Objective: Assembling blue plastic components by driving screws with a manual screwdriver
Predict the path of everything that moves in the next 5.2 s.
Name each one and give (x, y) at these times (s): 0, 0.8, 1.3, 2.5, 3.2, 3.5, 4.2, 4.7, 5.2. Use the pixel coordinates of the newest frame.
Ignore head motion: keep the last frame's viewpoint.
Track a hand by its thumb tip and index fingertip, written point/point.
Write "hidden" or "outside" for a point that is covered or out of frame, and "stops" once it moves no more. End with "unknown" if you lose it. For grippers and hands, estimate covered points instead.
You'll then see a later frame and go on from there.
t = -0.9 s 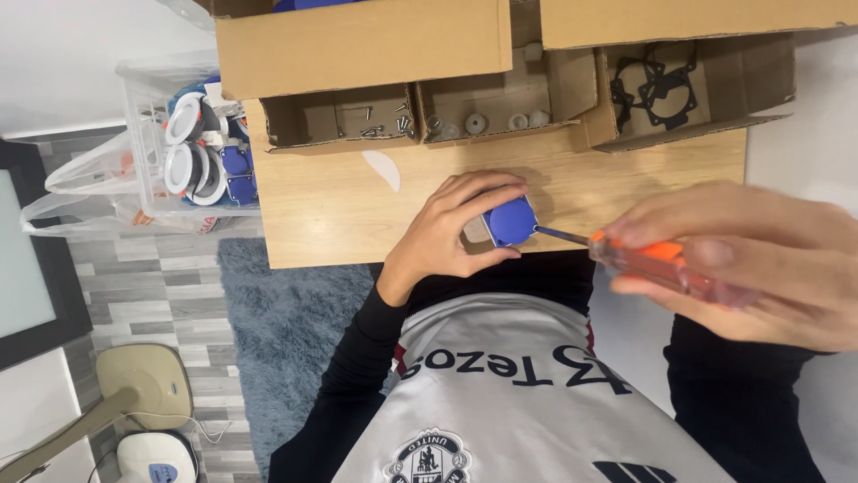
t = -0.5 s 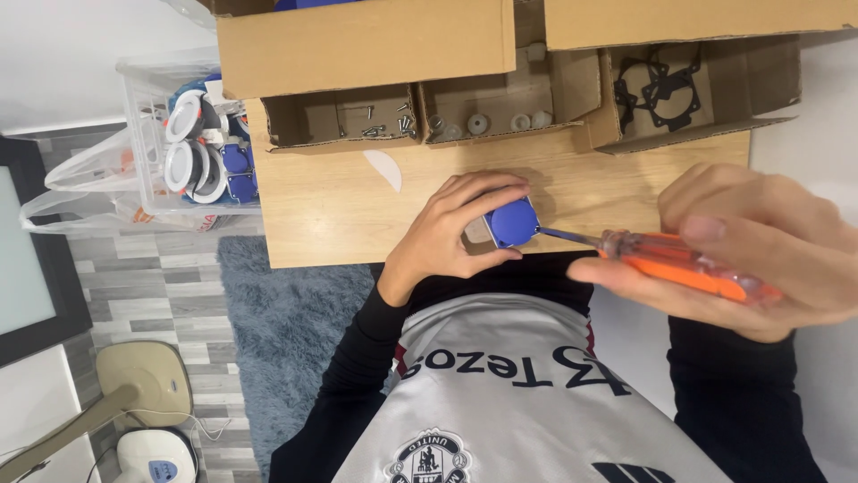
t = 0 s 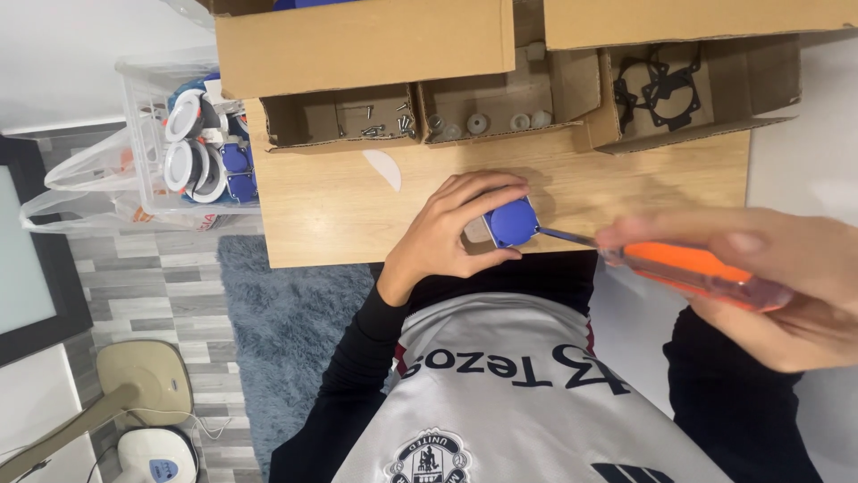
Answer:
orange-handled screwdriver: (664, 263) (651, 259) (647, 261) (640, 255) (634, 253) (642, 271) (612, 274) (623, 343) (612, 262)
white socket with blue cap: (508, 223) (509, 223) (508, 223) (507, 225) (508, 225) (510, 223) (514, 238) (517, 261) (511, 244)
left hand: (525, 255)/(525, 193) (525, 256)/(526, 193) (524, 256)/(526, 192) (524, 257)/(525, 193) (524, 259)/(524, 194) (524, 258)/(525, 193) (522, 271)/(535, 200) (529, 304)/(538, 210) (519, 277)/(527, 200)
right hand: (716, 244)/(627, 232) (580, 289)/(681, 226) (676, 252)/(625, 239) (626, 281)/(662, 225) (573, 277)/(655, 217) (665, 279)/(651, 242) (560, 275)/(598, 230) (619, 342)/(619, 300) (550, 277)/(604, 213)

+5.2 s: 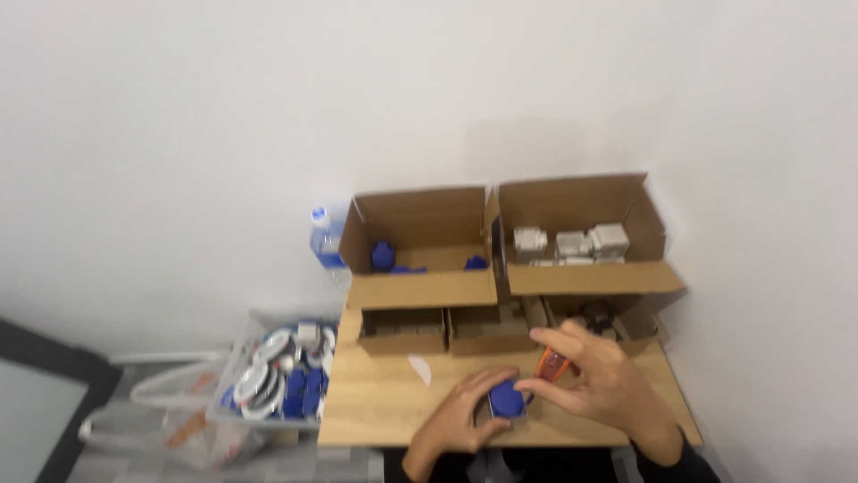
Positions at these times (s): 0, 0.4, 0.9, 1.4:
orange-handled screwdriver: (550, 369) (580, 374) (529, 324) (468, 321)
white socket with blue cap: (507, 400) (500, 391) (496, 382) (496, 376)
left hand: (514, 423)/(515, 371) (507, 413)/(511, 365) (503, 404)/(500, 357) (499, 390)/(496, 355)
right hand: (523, 389)/(534, 335) (576, 389)/(575, 354) (555, 331)/(574, 307) (480, 337)/(488, 320)

